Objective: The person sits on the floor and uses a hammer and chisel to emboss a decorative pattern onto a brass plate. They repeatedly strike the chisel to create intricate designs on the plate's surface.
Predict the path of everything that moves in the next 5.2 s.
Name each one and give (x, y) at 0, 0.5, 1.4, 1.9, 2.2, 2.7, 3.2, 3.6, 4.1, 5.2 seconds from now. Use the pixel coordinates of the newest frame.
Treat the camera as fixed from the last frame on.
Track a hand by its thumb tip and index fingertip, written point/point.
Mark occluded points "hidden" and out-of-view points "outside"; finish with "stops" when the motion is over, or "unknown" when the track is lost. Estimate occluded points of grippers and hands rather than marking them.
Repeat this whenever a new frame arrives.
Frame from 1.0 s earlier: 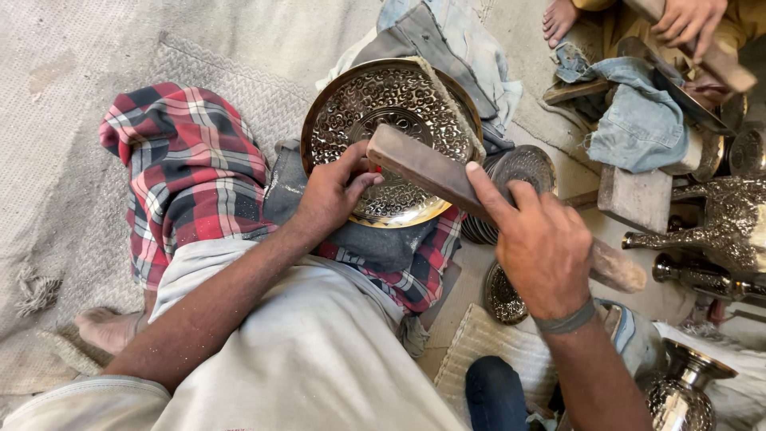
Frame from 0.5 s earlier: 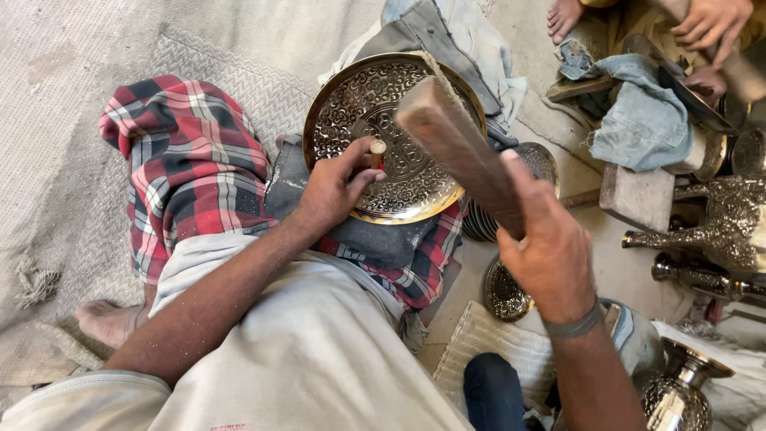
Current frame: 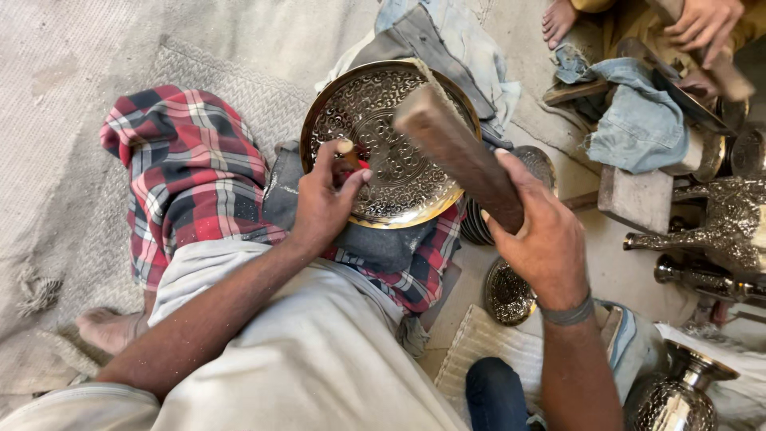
long wooden mallet stick: (496, 195) (487, 191) (483, 200) (505, 188) (506, 208) (489, 229) (494, 229) (486, 237) (476, 241) (496, 213)
small orange-handled chisel: (353, 158) (370, 171) (370, 176) (369, 167) (379, 165) (394, 181) (395, 179) (395, 183) (396, 183) (389, 175)
left hand: (368, 174)/(351, 148) (371, 185)/(363, 152) (374, 187)/(368, 157) (374, 185)/(368, 153) (381, 183)/(381, 153) (390, 200)/(403, 165) (389, 200)/(405, 166) (388, 200)/(406, 167) (393, 202)/(406, 171) (388, 194)/(391, 159)
right hand: (487, 221)/(501, 154) (487, 205)/(492, 149) (487, 216)/(488, 162) (486, 211)/(499, 153) (483, 232)/(505, 182) (488, 247)/(506, 201) (486, 252)/(505, 206) (489, 259)/(512, 210) (477, 266)/(492, 222) (498, 232)/(516, 184)

